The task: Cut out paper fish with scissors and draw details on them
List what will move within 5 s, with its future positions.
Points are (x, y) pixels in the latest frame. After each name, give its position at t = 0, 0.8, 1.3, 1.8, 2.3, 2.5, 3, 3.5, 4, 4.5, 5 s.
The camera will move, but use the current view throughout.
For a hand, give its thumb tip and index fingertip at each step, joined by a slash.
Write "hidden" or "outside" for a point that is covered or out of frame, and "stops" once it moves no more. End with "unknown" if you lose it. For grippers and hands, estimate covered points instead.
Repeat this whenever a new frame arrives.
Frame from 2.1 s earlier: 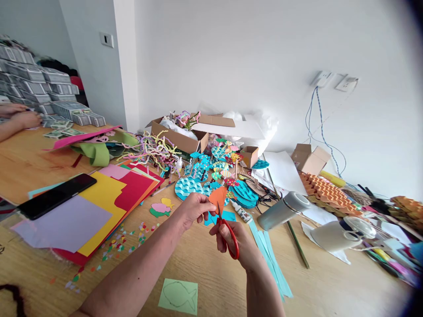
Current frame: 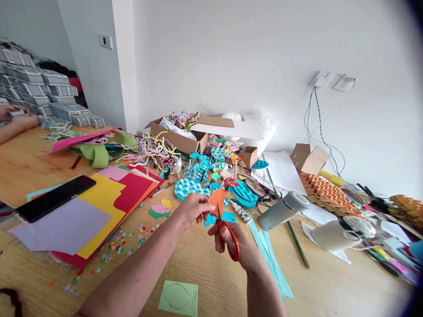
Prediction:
orange paper fish cutout: (217, 201) (218, 201) (213, 195) (216, 202) (215, 204) (215, 206) (215, 210) stops
left hand: (216, 207)/(213, 211) (216, 205)/(212, 208) (213, 199)/(208, 199) (217, 207)/(217, 202) (217, 206)/(217, 204) (216, 206)/(213, 205) (216, 207)/(213, 209) stops

